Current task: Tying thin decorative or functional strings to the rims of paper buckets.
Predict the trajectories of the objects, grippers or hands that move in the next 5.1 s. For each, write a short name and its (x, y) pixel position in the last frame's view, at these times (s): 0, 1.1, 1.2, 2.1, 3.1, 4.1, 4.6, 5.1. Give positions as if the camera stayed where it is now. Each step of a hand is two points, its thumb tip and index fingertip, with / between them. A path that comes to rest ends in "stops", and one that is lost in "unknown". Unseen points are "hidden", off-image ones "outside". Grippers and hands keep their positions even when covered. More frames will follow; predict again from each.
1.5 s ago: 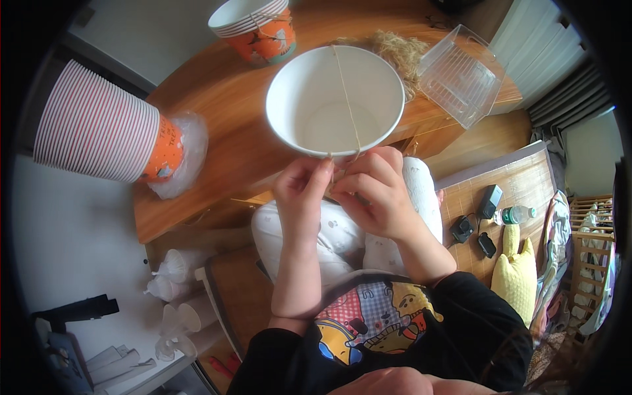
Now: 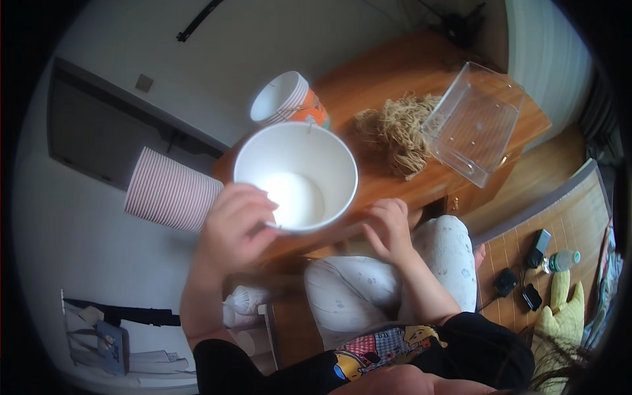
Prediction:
orange paper bucket: (295, 178) (269, 74) (269, 75) (269, 82) (276, 91) (275, 94) (274, 94) (277, 90)
piece of twine: hidden (280, 96) (280, 97) (285, 102) stops
left hand: (275, 225)/(267, 219) (263, 86)/(254, 82) (262, 87)/(253, 83) (264, 98)/(255, 98) (272, 109)/(268, 107) (277, 115)/(273, 104) (275, 114)/(274, 104) (269, 96)/(265, 92)

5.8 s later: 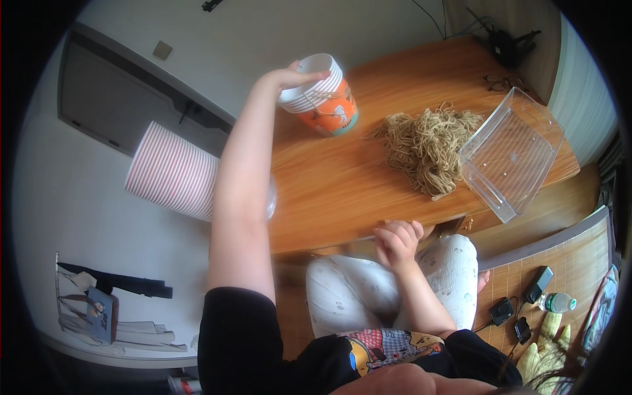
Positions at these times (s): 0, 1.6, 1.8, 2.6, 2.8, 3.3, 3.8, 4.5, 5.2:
orange paper bucket: hidden (161, 142) (172, 115) (128, 104) (114, 101) (160, 354) (318, 348) (313, 294) (327, 200)
left hand: (330, 76)/(296, 62) (266, 202)/(225, 212) (284, 191)/(243, 199) (280, 188)/(243, 196) (277, 198)/(240, 203) (264, 213)/(232, 218) (284, 338)/(300, 259) (336, 334)/(282, 270) (370, 239)/(297, 222)
right hand: (377, 236)/(375, 232) (160, 134)/(167, 128) (162, 125)/(172, 117) unknown

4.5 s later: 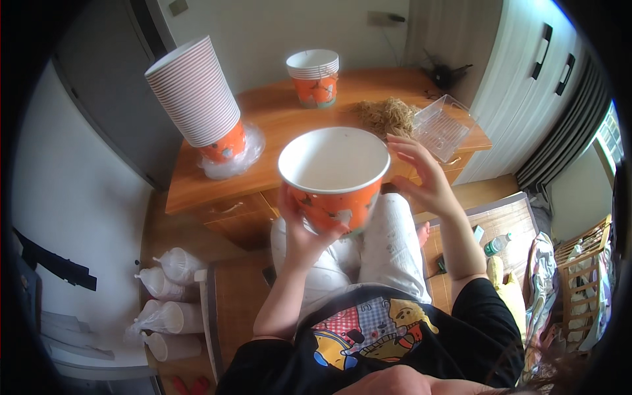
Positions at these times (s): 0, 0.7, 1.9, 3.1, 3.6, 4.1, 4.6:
orange paper bucket: (334, 178) (326, 133) (361, 186) (324, 138) (329, 142) (331, 136) (331, 137)
piece of twine: hidden hidden hidden hidden hidden (413, 111) (426, 69)
left hand: (348, 229)/(288, 177) (352, 170)/(294, 150) (328, 180)/(320, 172) (337, 176)/(294, 146) (339, 180)/(299, 149) (344, 176)/(291, 140) (346, 192)/(289, 159)
right hand: (396, 180)/(391, 150) (411, 154)/(413, 148) (402, 201)/(371, 178) (397, 143)/(407, 128) (399, 136)/(408, 121) (405, 128)/(416, 104) (434, 72)/(443, 45)

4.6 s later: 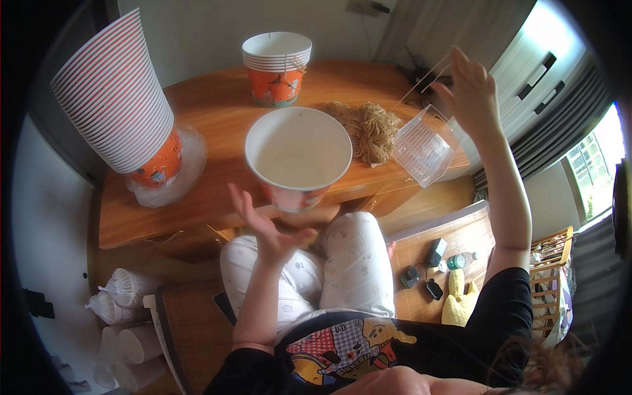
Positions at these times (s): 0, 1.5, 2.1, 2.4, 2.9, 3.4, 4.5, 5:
piece of twine: (427, 79) (332, 324) (353, 293) (341, 265) (341, 249) (327, 246) (297, 212) (298, 204)
left hand: (316, 232)/(242, 192) (356, 308)/(352, 320) (354, 296)/(355, 290) (349, 273)/(353, 266) (347, 255)/(348, 248) (330, 251)/(325, 251) (302, 219)/(297, 227) (302, 213)/(296, 221)
right hand: (435, 85)/(454, 57) (335, 343)/(332, 331) (353, 304)/(356, 278) (340, 277)/(336, 263) (340, 253)/(352, 246) (325, 255)/(339, 235) (460, 302)/(465, 281) (462, 279)/(451, 268)

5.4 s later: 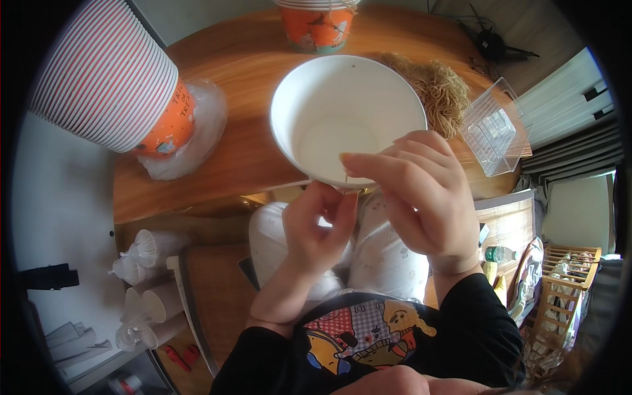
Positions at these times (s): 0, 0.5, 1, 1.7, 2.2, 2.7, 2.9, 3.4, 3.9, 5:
piece of twine: (347, 184) (355, 194) (363, 192) (361, 192) (358, 195) (360, 201) (356, 200) (357, 199) (355, 197) (349, 195)
left hand: (351, 197)/(345, 201) (354, 197)/(348, 194) (351, 222)/(351, 206) (351, 206)/(353, 200) (348, 210)/(351, 203) (348, 210)/(349, 201) (350, 212)/(350, 202) (349, 211)/(350, 202) (344, 215)/(347, 203) (335, 214)/(331, 203)
right hand: (396, 182)/(362, 163) (370, 192)/(339, 157) (375, 247)/(382, 247) (374, 231)/(381, 223) (353, 228)/(374, 217) (356, 238)/(384, 223) (351, 238)/(373, 226) (359, 222)/(371, 215) (355, 220)/(360, 212) (340, 212)/(346, 203)

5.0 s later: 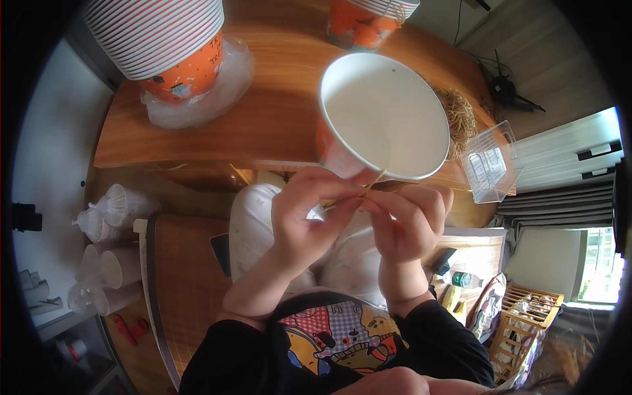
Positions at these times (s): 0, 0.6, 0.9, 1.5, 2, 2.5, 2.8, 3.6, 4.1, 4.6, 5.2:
orange paper bucket: (380, 120) (375, 120) (371, 120) (365, 119) (371, 120) stops
piece of twine: (371, 186) (361, 180) (364, 183) (359, 179) (351, 189) (359, 192) (360, 186) (360, 187) (363, 185) (370, 186) (375, 186)
left hand: (349, 202)/(351, 189) (348, 191)/(349, 184) (350, 192)/(347, 182) (344, 194)/(344, 185) (338, 200)/(341, 193) (343, 204)/(348, 189) (334, 203)/(342, 193) (342, 204)/(345, 196) (343, 203)/(344, 196) (350, 204)/(351, 193) (363, 196)/(366, 185)
right hand: (358, 201)/(372, 192) (353, 197)/(363, 179) (364, 199)/(373, 190) (351, 196)/(368, 188) (352, 194)/(373, 194) (357, 201)/(361, 193) (354, 203)/(364, 197) (353, 206)/(358, 186) (359, 203)/(366, 191) (382, 202)/(407, 194) (384, 194)/(394, 182)

